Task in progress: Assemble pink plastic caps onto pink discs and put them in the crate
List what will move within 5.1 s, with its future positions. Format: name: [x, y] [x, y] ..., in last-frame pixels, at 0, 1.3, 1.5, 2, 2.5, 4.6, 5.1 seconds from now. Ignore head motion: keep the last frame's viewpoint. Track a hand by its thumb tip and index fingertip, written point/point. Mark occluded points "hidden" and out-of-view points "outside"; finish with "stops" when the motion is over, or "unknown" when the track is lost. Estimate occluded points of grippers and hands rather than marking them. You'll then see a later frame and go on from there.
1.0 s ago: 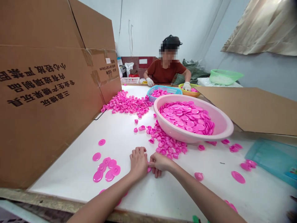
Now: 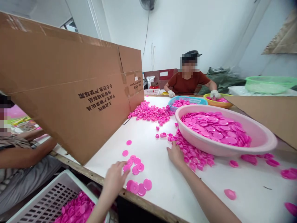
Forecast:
pink plastic disc: [140, 167] [168, 163] [165, 169] [166, 167] [167, 160] hidden hidden
left hand: [128, 168]/[127, 164] [168, 155]/[167, 157] [168, 151]/[166, 149] [165, 152]/[165, 150] [167, 149]/[166, 158] unknown
right hand: [169, 147]/[172, 142] [168, 162]/[169, 163] [167, 166]/[167, 166] [167, 167]/[167, 165] [170, 159]/[169, 159] unknown

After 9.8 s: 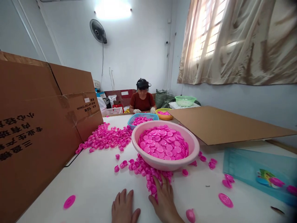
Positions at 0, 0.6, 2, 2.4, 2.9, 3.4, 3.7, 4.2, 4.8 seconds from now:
pink plastic disc: outside outside [107, 217] [133, 195] [136, 200] [127, 211] [129, 208] [130, 203] [127, 210]
pink plastic cap: hidden hidden [82, 193] [109, 202] [125, 214] [124, 217] [126, 214] [129, 208] [125, 216]
left hand: [135, 210]/[131, 191] [135, 203]/[135, 185] [89, 189]/[83, 187] [115, 205]/[111, 194] [128, 221]/[125, 200] [125, 219]/[125, 212] [124, 198]/[122, 209] [131, 199]/[129, 201] [123, 208]/[123, 211]
right hand: [155, 196]/[155, 176] [153, 184]/[151, 176] outside/[101, 222] [132, 191]/[133, 198] [135, 199]/[136, 192] [125, 207]/[126, 207] [126, 204]/[129, 204] [130, 199]/[128, 198] [127, 205]/[124, 202]

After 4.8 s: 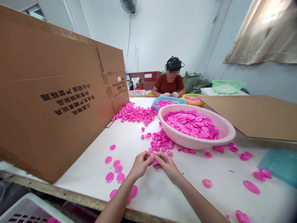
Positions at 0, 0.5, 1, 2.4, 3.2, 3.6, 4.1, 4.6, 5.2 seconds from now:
pink plastic disc: [116, 164] [116, 164] [117, 162] [158, 163] [161, 165] [78, 192] hidden hidden hidden
pink plastic disc: [118, 168] [118, 168] [118, 168] [118, 168] [118, 168] [118, 168] [123, 168] [151, 154] [157, 164]
pink plastic cap: hidden hidden hidden hidden hidden hidden [164, 152] [158, 162] [157, 166]
left hand: [153, 156]/[152, 159] [78, 206]/[75, 195] [115, 166]/[120, 160] [158, 160]/[157, 161] [159, 150]/[158, 151] [85, 176]/[77, 182] [125, 166]/[124, 167] [151, 150]/[151, 152] [156, 159]/[155, 160]
right hand: [156, 156]/[152, 155] [161, 153]/[159, 149] [168, 154]/[164, 150] [157, 160]/[159, 162] [158, 162]/[160, 163] [159, 155]/[156, 147] [163, 155]/[161, 154] [159, 164]/[157, 158] [157, 161]/[158, 163]

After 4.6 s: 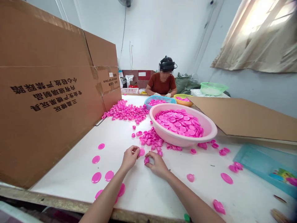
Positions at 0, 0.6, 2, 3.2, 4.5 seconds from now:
pink plastic disc: [141, 152] [146, 162] hidden hidden hidden
pink plastic disc: [109, 176] [109, 176] [108, 174] [157, 160] [148, 167]
left hand: [141, 149]/[141, 151] [145, 157]/[144, 158] [59, 197]/[53, 194] [147, 167]/[146, 163] [145, 155]/[146, 149]
right hand: [148, 162]/[146, 156] [146, 159]/[148, 161] [119, 176]/[110, 175] [156, 158]/[156, 156] [147, 167]/[150, 165]

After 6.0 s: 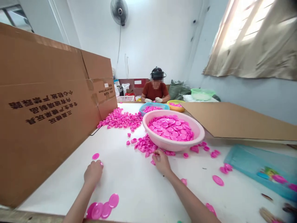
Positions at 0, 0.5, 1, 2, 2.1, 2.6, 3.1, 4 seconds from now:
pink plastic disc: [100, 164] [139, 167] [143, 176] [143, 176] [143, 176] [146, 181] hidden hidden
pink plastic cap: [154, 162] [142, 173] [148, 196] hidden hidden hidden hidden hidden
pink plastic disc: [90, 188] [90, 188] [90, 188] [90, 188] [90, 188] [90, 188] [90, 188] [97, 183]
left hand: [101, 164]/[102, 164] [139, 163]/[139, 162] [141, 170]/[142, 171] [147, 183]/[142, 167] [147, 182]/[142, 166] [143, 163]/[142, 159] [144, 163]/[145, 166] [98, 183]/[100, 178]
right hand: [155, 155]/[153, 154] [144, 167]/[142, 165] [145, 170]/[143, 169] [142, 175]/[143, 173] [141, 176]/[143, 174] [144, 179]/[144, 176] [142, 177]/[139, 177] [138, 169]/[134, 167]

